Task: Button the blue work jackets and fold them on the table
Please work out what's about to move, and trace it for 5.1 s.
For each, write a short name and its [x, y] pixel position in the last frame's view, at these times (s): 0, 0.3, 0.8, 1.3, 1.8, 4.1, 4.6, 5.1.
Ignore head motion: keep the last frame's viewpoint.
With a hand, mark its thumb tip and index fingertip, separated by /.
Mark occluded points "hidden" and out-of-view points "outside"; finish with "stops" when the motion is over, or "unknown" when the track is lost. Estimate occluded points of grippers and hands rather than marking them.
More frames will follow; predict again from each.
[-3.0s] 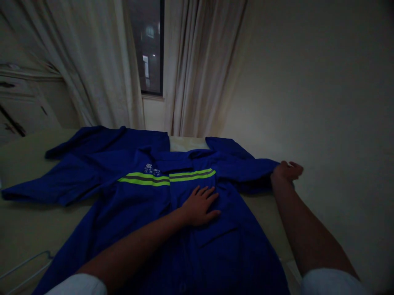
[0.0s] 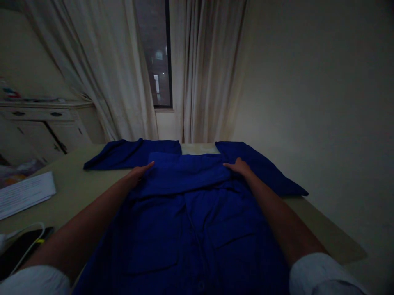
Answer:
blue work jacket with reflective stripes: [188, 220] [188, 216] [181, 220] [169, 234] [170, 238] [182, 201] [228, 224] [254, 168]
right hand: [223, 165]/[235, 161] [221, 166]/[227, 161] [210, 168]/[215, 158] outside/[207, 249] outside/[205, 272] [230, 178]/[230, 186] [281, 183]/[271, 166] [230, 152]/[235, 145]

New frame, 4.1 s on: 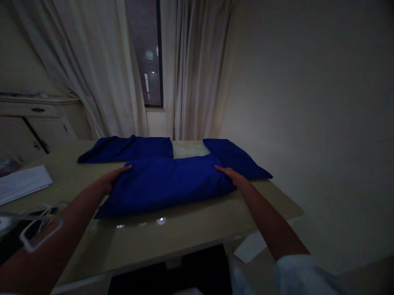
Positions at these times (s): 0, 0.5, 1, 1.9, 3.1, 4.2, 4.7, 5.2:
blue work jacket with reflective stripes: [174, 185] [212, 209] [238, 163] [229, 145] stops
blue work jacket with reflective stripes: [128, 149] [128, 149] [128, 149] [135, 151] [170, 228] [172, 211] [176, 212] [163, 203]
right hand: [214, 166]/[214, 172] [249, 165]/[243, 153] [215, 145]/[219, 141] [205, 176]/[205, 172] [200, 183]/[206, 171] [196, 145]/[194, 140] unknown

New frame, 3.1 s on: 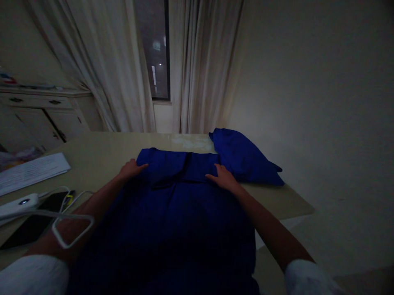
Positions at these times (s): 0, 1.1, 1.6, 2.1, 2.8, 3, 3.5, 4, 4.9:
blue work jacket with reflective stripes: [175, 217] [178, 202] [181, 203] [169, 194] [173, 191] [172, 189] stops
left hand: [147, 165]/[137, 164] [171, 160]/[174, 154] [166, 149]/[166, 151] unknown
right hand: [206, 176]/[212, 165] [202, 139]/[200, 133] unknown

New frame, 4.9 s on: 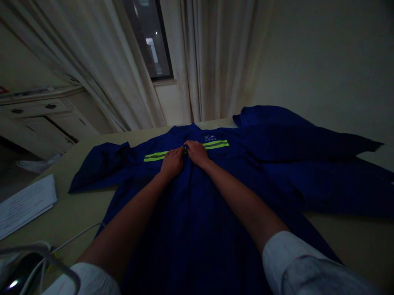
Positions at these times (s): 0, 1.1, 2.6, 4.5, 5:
blue work jacket with reflective stripes: [194, 205] [208, 240] hidden hidden hidden
left hand: [181, 156]/[184, 148] [190, 157]/[188, 149] outside unknown
right hand: [188, 148]/[184, 146] outside outside outside outside

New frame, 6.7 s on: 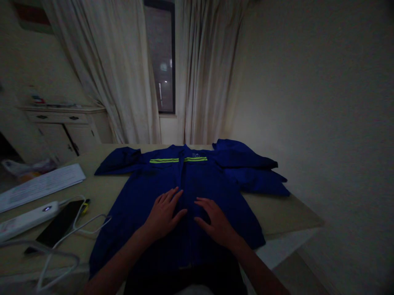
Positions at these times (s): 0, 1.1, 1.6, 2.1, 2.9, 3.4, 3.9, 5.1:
blue work jacket with reflective stripes: [181, 201] [181, 200] [181, 201] [182, 201] [181, 201] [181, 201] [179, 201] [174, 206]
left hand: [184, 209]/[184, 193] [188, 274]/[186, 288] [188, 252]/[188, 266] [191, 247]/[186, 262] [190, 246]/[187, 261] [190, 251]/[189, 269] [190, 258]/[188, 269] [190, 260]/[195, 265]
right hand: [196, 219]/[194, 204] [200, 259]/[195, 252] [203, 254]/[197, 251] [202, 254]/[197, 250] [200, 264]/[192, 249] [198, 264]/[190, 252] [192, 265]/[187, 245] [192, 253]/[192, 254]

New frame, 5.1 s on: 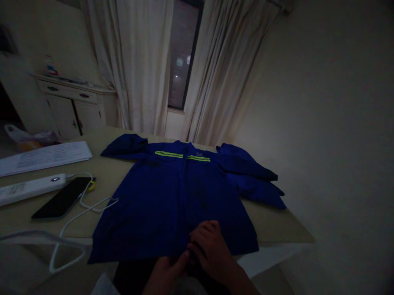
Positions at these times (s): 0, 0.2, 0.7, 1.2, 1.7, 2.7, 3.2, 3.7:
left hand: [189, 251]/[190, 258] [190, 253]/[188, 270] [185, 249]/[181, 274] [188, 246]/[184, 274] [188, 246]/[179, 273] stops
right hand: [191, 246]/[191, 247] [189, 247]/[191, 247] [188, 256]/[189, 255] [193, 255]/[193, 255] [192, 262]/[192, 251] [195, 260]/[193, 252] stops

